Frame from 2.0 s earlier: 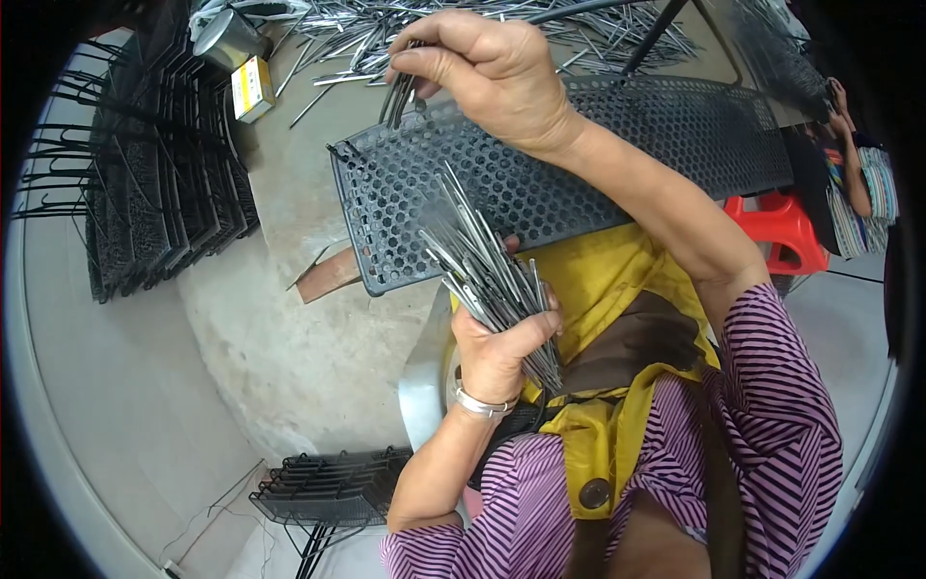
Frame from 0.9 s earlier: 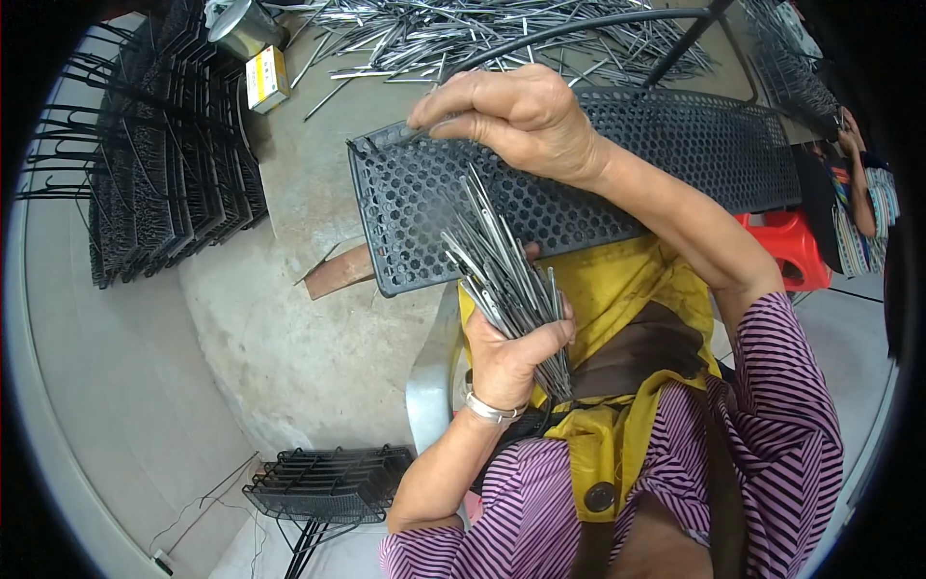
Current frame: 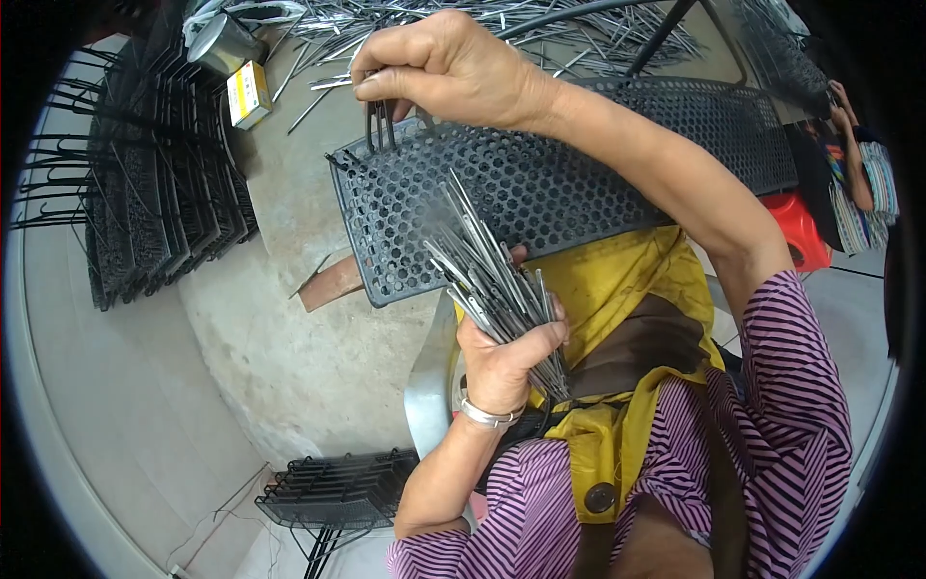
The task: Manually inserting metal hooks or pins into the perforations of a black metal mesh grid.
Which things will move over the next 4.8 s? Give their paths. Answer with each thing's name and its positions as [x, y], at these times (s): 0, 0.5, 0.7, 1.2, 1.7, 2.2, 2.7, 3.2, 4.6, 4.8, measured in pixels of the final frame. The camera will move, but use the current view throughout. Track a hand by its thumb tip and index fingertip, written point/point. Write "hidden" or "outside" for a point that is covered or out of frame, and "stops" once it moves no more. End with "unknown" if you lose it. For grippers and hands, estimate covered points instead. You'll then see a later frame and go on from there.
large bundle of silver metal pins: [502, 294] [500, 295] [503, 294] [501, 293] [500, 292] [498, 295] [514, 297] [518, 300] [523, 304] [515, 304]
small bunch of metal pins: [379, 116] [379, 116] [374, 123] [361, 124] [346, 152] [364, 149] [364, 149] [364, 149] hidden hidden
small bunch of metal pins: hidden hidden hidden hidden hidden hidden hidden [515, 191] [393, 136] [392, 137]
left hand: [560, 330]/[521, 257] [558, 332]/[523, 258] [561, 331]/[523, 256] [559, 330]/[522, 255] [557, 330]/[522, 255] [558, 332]/[522, 251] [569, 346]/[539, 251] [565, 336]/[542, 259] stops
right hand: [359, 98]/[361, 88] [359, 95]/[381, 87] [341, 108]/[346, 98] [342, 106]/[351, 91] [361, 137]/[363, 131] [443, 195]/[444, 171] [458, 135]/[460, 137] [471, 153]/[504, 144] [407, 131]/[392, 120] [507, 142]/[465, 111]

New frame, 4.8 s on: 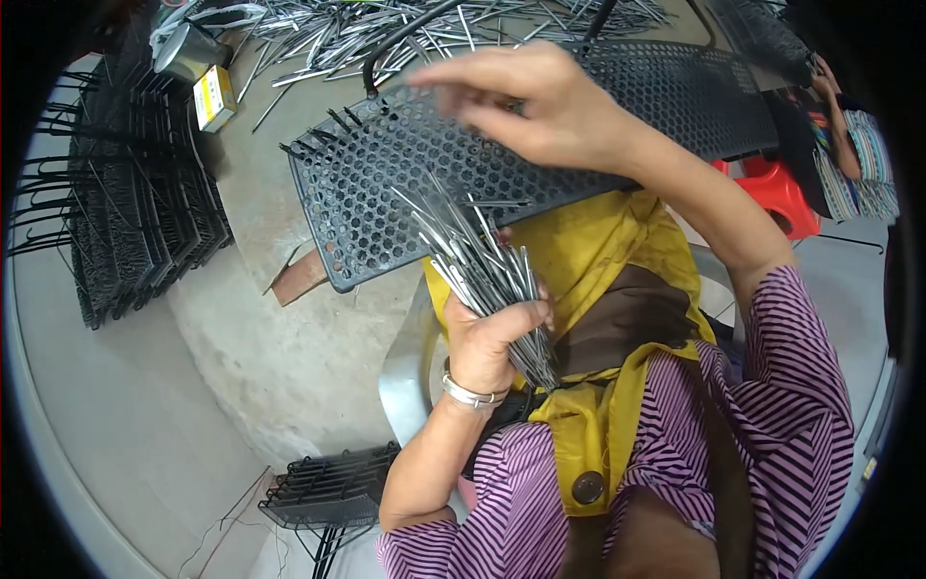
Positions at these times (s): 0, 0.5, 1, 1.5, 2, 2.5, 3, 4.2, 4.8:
large bundle of silver metal pins: [488, 282] [486, 280] [489, 278] [485, 282] [490, 281] [492, 282] [493, 281] [468, 295] [476, 294]
small bunch of metal pins: hidden [466, 102] [361, 97] [367, 117] hidden hidden hidden hidden hidden
small bunch of metal pins: hidden hidden hidden hidden [495, 242] [418, 66] [340, 91] hidden hidden
small bunch of metal pins: hidden hidden hidden hidden hidden hidden hidden [379, 99] [403, 80]
left hand: [546, 312]/[513, 237] [540, 306]/[506, 234] [548, 309]/[515, 237] [538, 311]/[512, 250] [542, 313]/[527, 270] [542, 313]/[511, 230] [539, 316]/[505, 232] [522, 308]/[476, 223] [522, 309]/[482, 235]
right hand: [463, 114]/[415, 86] [484, 77]/[479, 67] [353, 75]/[347, 76] [503, 208]/[464, 201] [525, 262]/[502, 231] [463, 46]/[458, 29] [380, 66]/[363, 58] [358, 33]/[374, 64] [402, 21]/[404, 36]

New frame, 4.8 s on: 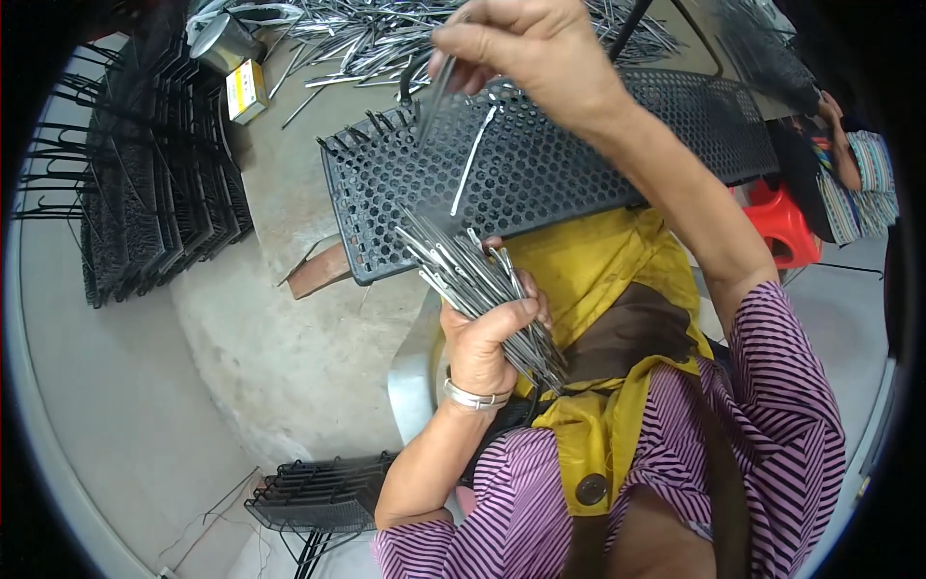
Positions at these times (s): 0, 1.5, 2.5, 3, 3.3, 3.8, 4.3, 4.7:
large bundle of silver metal pins: [488, 297] [487, 294] [483, 298] [464, 300] [384, 309] [377, 305] [423, 359] [474, 300]
small bunch of metal pins: [438, 90] [358, 117] [367, 105] [344, 142] hidden hidden hidden hidden
left hand: [531, 311]/[496, 242] [533, 305]/[505, 242] [536, 307]/[504, 247] [523, 309]/[480, 236] [402, 290]/[348, 242] [374, 278]/[361, 255] [433, 327]/[415, 311] [546, 301]/[466, 245]
right hand: [442, 36]/[442, 50] [380, 112]/[364, 98] [362, 73]/[346, 49] [358, 138]/[337, 128] [470, 240]/[450, 183] [506, 193]/[486, 156] [562, 287]/[538, 244] [529, 285]/[503, 292]

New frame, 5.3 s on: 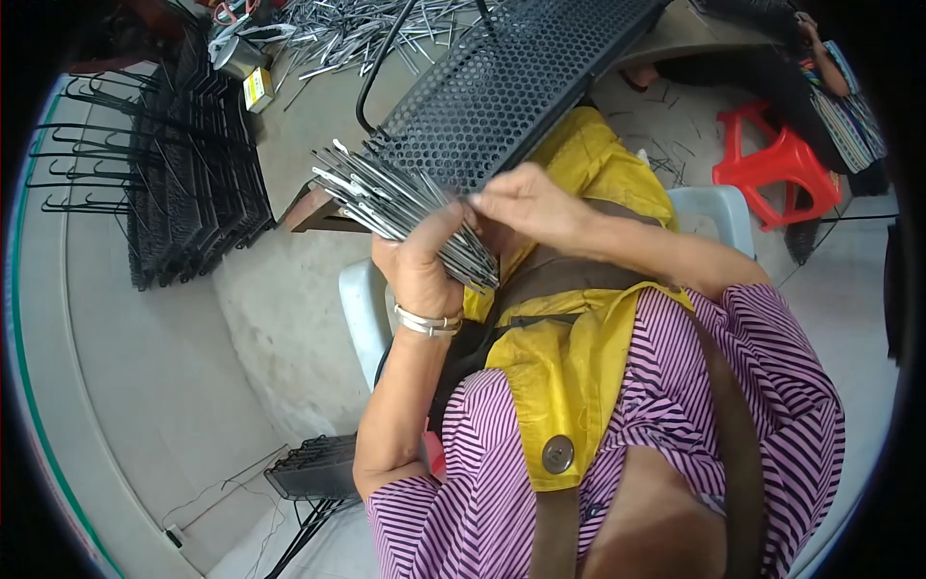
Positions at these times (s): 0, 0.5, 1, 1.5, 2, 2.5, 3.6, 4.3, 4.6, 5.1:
large bundle of silver metal pins: [409, 214] [429, 241] [418, 273] [419, 271] [407, 267] [375, 244] [400, 259] [438, 256] [439, 256] [435, 245]
small bunch of metal pins: [475, 232] [490, 251] [454, 121] [373, 114] [367, 110] [354, 86] hidden hidden hidden hidden
small bunch of metal pins: hidden hidden hidden hidden hidden hidden hidden [414, 201] [426, 180] [435, 76]
left hand: [455, 212]/[438, 193] [480, 249]/[456, 218] [457, 273]/[435, 254] [455, 273]/[430, 253] [452, 270]/[424, 250] [418, 242]/[395, 228] [440, 265]/[420, 231] [464, 277]/[456, 259] [463, 276]/[458, 258] [463, 260]/[448, 237]
right hand: [476, 199]/[473, 221] [473, 222]/[470, 214] [466, 83]/[462, 82] [371, 88]/[368, 86] [364, 89]/[360, 86] [353, 62]/[352, 59] [371, 209]/[383, 187] [402, 192]/[407, 182] [406, 146]/[409, 151] [429, 45]/[428, 53]

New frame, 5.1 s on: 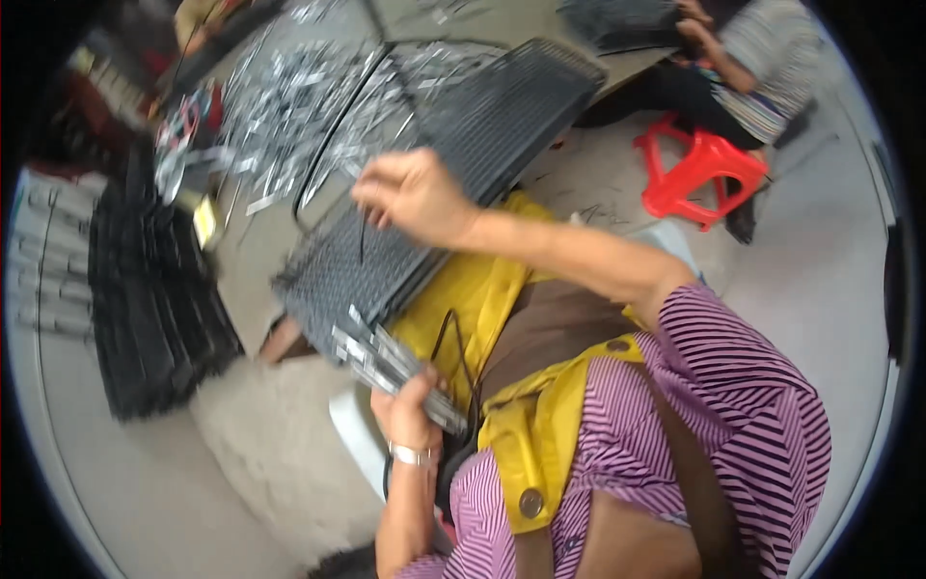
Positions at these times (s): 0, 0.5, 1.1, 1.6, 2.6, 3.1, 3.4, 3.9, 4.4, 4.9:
small bunch of metal pins: [363, 224] [300, 239] [306, 246] hidden hidden hidden hidden hidden hidden hidden
small bunch of metal pins: hidden hidden hidden [373, 339] [279, 270] [281, 272] [279, 287] [262, 290] stops
right hand: [352, 197]/[352, 203] [289, 217]/[289, 209] [301, 235]/[306, 231] [344, 329]/[351, 323] [269, 247]/[264, 242] [270, 257]/[262, 253] [266, 284]/[261, 277] [258, 283]/[255, 289] [254, 280]/[251, 286] [252, 276]/[246, 281]

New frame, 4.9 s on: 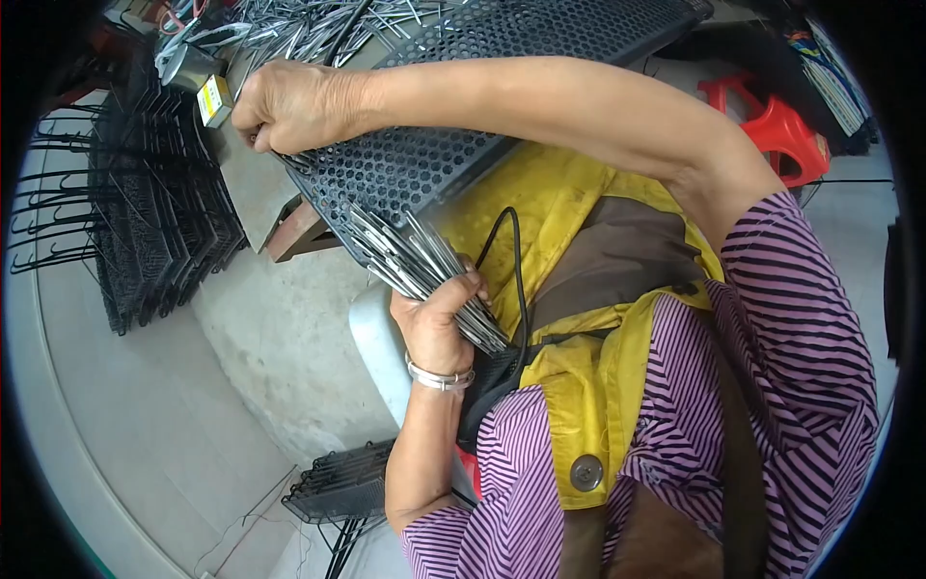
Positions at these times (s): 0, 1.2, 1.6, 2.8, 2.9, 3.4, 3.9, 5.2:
large bundle of silver metal pins: [428, 276] [430, 279] [450, 287] [437, 274] stops
small bunch of metal pins: hidden hidden [406, 238] [335, 100] [334, 100] [319, 106] [317, 115] [310, 138]
left hand: [473, 283]/[452, 256] [473, 283]/[451, 254] [500, 301]/[481, 258] [478, 276]/[458, 247] [479, 275]/[460, 246] [481, 273]/[460, 247] [475, 273]/[457, 247] [475, 279]/[455, 248]
right hand: [264, 140]/[256, 147] [278, 153]/[275, 143] [376, 225]/[379, 218] [326, 65]/[334, 69] [324, 65]/[333, 68] [302, 96]/[302, 84] [303, 108]/[300, 98] [298, 130]/[295, 120]

